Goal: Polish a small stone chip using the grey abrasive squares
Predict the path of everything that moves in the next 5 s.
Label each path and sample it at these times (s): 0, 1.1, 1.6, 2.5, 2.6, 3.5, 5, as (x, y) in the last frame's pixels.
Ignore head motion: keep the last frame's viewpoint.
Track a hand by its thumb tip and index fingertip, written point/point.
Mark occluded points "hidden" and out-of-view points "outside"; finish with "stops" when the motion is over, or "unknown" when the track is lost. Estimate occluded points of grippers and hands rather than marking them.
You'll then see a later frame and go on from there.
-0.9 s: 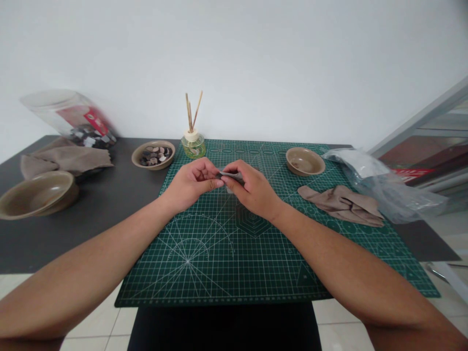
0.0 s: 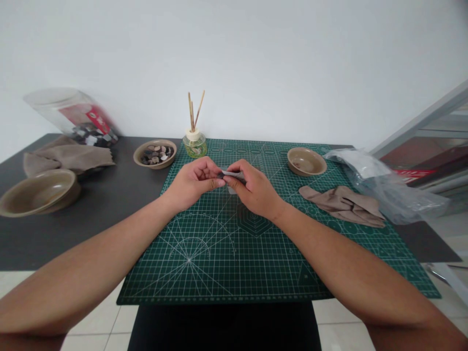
left hand: (227, 185)/(216, 177) (228, 185)/(218, 177) (227, 184)/(217, 176) (228, 186)/(217, 177) (228, 187)/(218, 177) (223, 174)/(219, 170) (230, 182)/(224, 174)

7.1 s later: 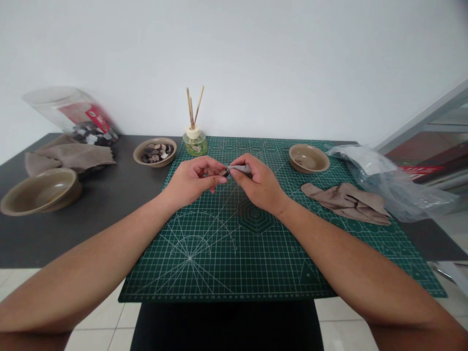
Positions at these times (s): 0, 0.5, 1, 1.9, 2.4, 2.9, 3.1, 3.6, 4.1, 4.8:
small dark stone chip: (225, 173) (223, 174) (222, 175) (222, 174) (223, 174) (222, 174) (223, 174) (217, 164) (220, 168) (221, 168)
light grey abrasive square: (241, 170) (237, 173) (238, 172) (238, 172) (239, 169) (239, 171) (240, 172) (239, 169) (236, 169) (226, 167)
left hand: (228, 182)/(224, 173) (228, 183)/(225, 174) (228, 184)/(225, 175) (229, 184)/(225, 175) (229, 182)/(223, 173) (229, 183)/(224, 174) (229, 183)/(224, 174) (221, 168)/(216, 163) (220, 171)/(214, 168) (224, 176)/(217, 170)
right hand: (230, 171)/(230, 172) (226, 177)/(228, 176) (225, 176)/(228, 175) (225, 177)/(226, 175) (225, 173)/(228, 171) (222, 174)/(225, 174) (223, 174)/(226, 173) (235, 169)/(234, 164) (233, 171)/(232, 163) (230, 173)/(216, 167)

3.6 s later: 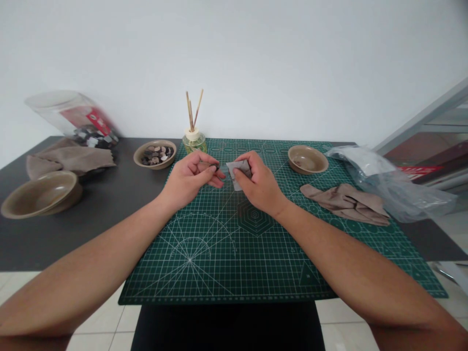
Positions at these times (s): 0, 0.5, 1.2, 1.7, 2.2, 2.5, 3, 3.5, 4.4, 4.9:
light grey abrasive square: (238, 171) (235, 171) (225, 169) (223, 170) (223, 167) (223, 166) hidden hidden hidden hidden
left hand: (220, 170)/(215, 165) (220, 173)/(213, 169) (224, 177)/(217, 172) (225, 179)/(217, 173) (224, 179)/(218, 175) (226, 176)/(216, 171) (225, 178)/(217, 171) (222, 178)/(213, 177) (222, 180)/(212, 175) (220, 178)/(213, 180)
right hand: (234, 170)/(234, 166) (233, 172)/(231, 164) (229, 175)/(215, 169) (232, 176)/(214, 168) (231, 177)/(214, 167) (234, 176)/(216, 164) (232, 178)/(216, 163) stops

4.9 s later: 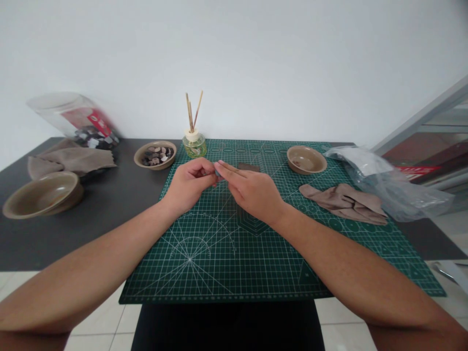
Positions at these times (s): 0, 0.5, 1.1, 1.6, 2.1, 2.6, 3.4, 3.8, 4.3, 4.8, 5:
small dark stone chip: (216, 173) (215, 173) (214, 169) (214, 168) (213, 165) (215, 168) (211, 163) (210, 161) (222, 174) (222, 176) (221, 178)
light grey abrasive square: hidden hidden hidden hidden hidden hidden hidden (227, 186) (223, 200) (225, 204) (225, 204)
left hand: (220, 178)/(213, 180) (222, 178)/(214, 177) (225, 175)/(213, 174) (224, 175)/(212, 172) (222, 173)/(209, 169) (225, 176)/(215, 174) (219, 171)/(211, 165) (213, 164)/(209, 164) (223, 183)/(222, 171) (221, 183)/(222, 174) (223, 185)/(223, 177)
right hand: (231, 180)/(212, 164) (230, 180)/(212, 165) (230, 179)/(212, 164) (233, 177)/(213, 164) (234, 176)/(217, 164) (232, 178)/(214, 166) (233, 176)/(217, 163) (227, 184)/(225, 180) (226, 197)/(222, 190) (220, 186)/(224, 176) (219, 184)/(227, 179)

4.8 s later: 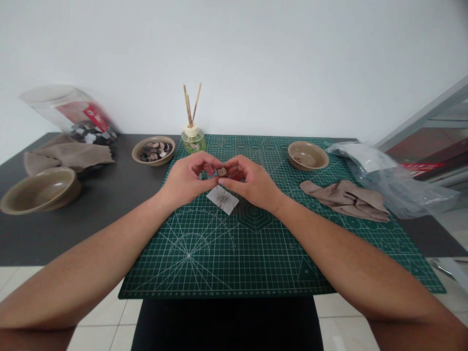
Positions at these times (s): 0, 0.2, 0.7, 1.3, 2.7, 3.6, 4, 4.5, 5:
small dark stone chip: (222, 172) (220, 174) (220, 187) (222, 189) stops
left hand: (220, 180)/(221, 170) (222, 181)/(222, 173) (219, 193)/(220, 187) (222, 198)/(221, 190) (218, 193)/(222, 189) stops
right hand: (219, 182)/(223, 172) (218, 180)/(226, 175) (226, 192)/(222, 188) (226, 197)/(224, 194) (226, 194)/(226, 192) (226, 194)/(225, 191) (231, 195)/(230, 193) (224, 195)/(226, 193) (228, 192)/(228, 190)

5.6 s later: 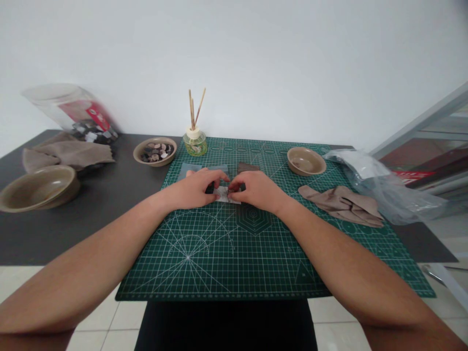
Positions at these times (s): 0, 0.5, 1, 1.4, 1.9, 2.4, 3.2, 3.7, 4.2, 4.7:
left hand: (217, 196)/(226, 184) (217, 196)/(222, 182) (217, 196)/(221, 186) (216, 196)/(224, 184) (216, 196)/(222, 186) (218, 197)/(223, 186) (217, 197)/(221, 187) (217, 197)/(223, 186) (217, 197)/(223, 187) (216, 196)/(217, 191)
right hand: (230, 196)/(228, 193) (222, 198)/(221, 196) (221, 195)/(221, 192) (229, 196)/(227, 193) (223, 195)/(224, 193) (225, 193)/(226, 191) (223, 195)/(224, 193) (226, 196)/(227, 193) (225, 198)/(226, 197) (220, 197)/(220, 193)

